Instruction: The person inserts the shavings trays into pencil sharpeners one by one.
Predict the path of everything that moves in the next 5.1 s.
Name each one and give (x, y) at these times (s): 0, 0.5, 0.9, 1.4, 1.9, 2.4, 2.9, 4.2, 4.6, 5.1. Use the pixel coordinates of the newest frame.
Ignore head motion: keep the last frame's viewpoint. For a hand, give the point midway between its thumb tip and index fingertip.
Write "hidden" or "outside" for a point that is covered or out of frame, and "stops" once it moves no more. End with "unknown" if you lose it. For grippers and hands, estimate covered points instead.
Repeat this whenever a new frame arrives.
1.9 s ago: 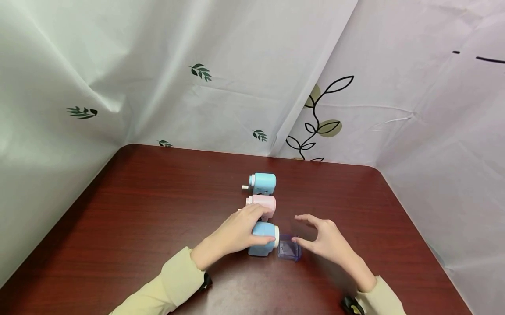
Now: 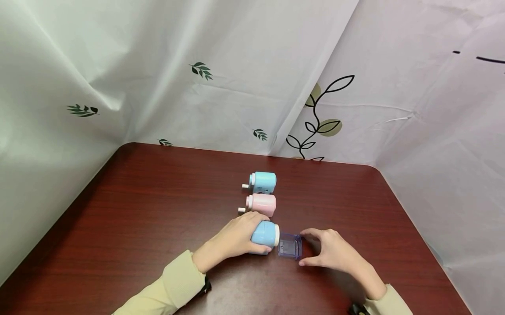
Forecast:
translucent purple shavings tray: (290, 246) (290, 246) (290, 246) (290, 245) (288, 246) (285, 245) (282, 244) (276, 247) stops
right hand: (296, 252) (297, 253) (293, 249) (292, 250) (291, 250) (287, 249) (283, 247) (273, 244) (271, 245) (269, 246)

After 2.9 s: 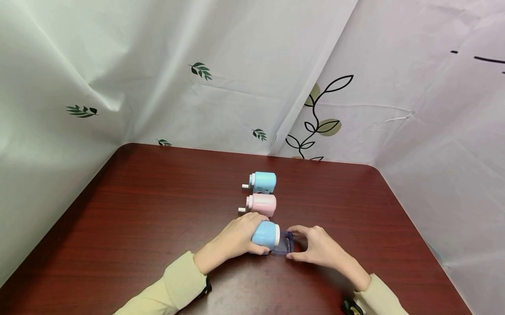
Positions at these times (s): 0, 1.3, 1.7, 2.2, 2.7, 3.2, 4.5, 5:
right hand: (284, 247) (274, 244) (272, 245) (269, 246) (267, 247) stops

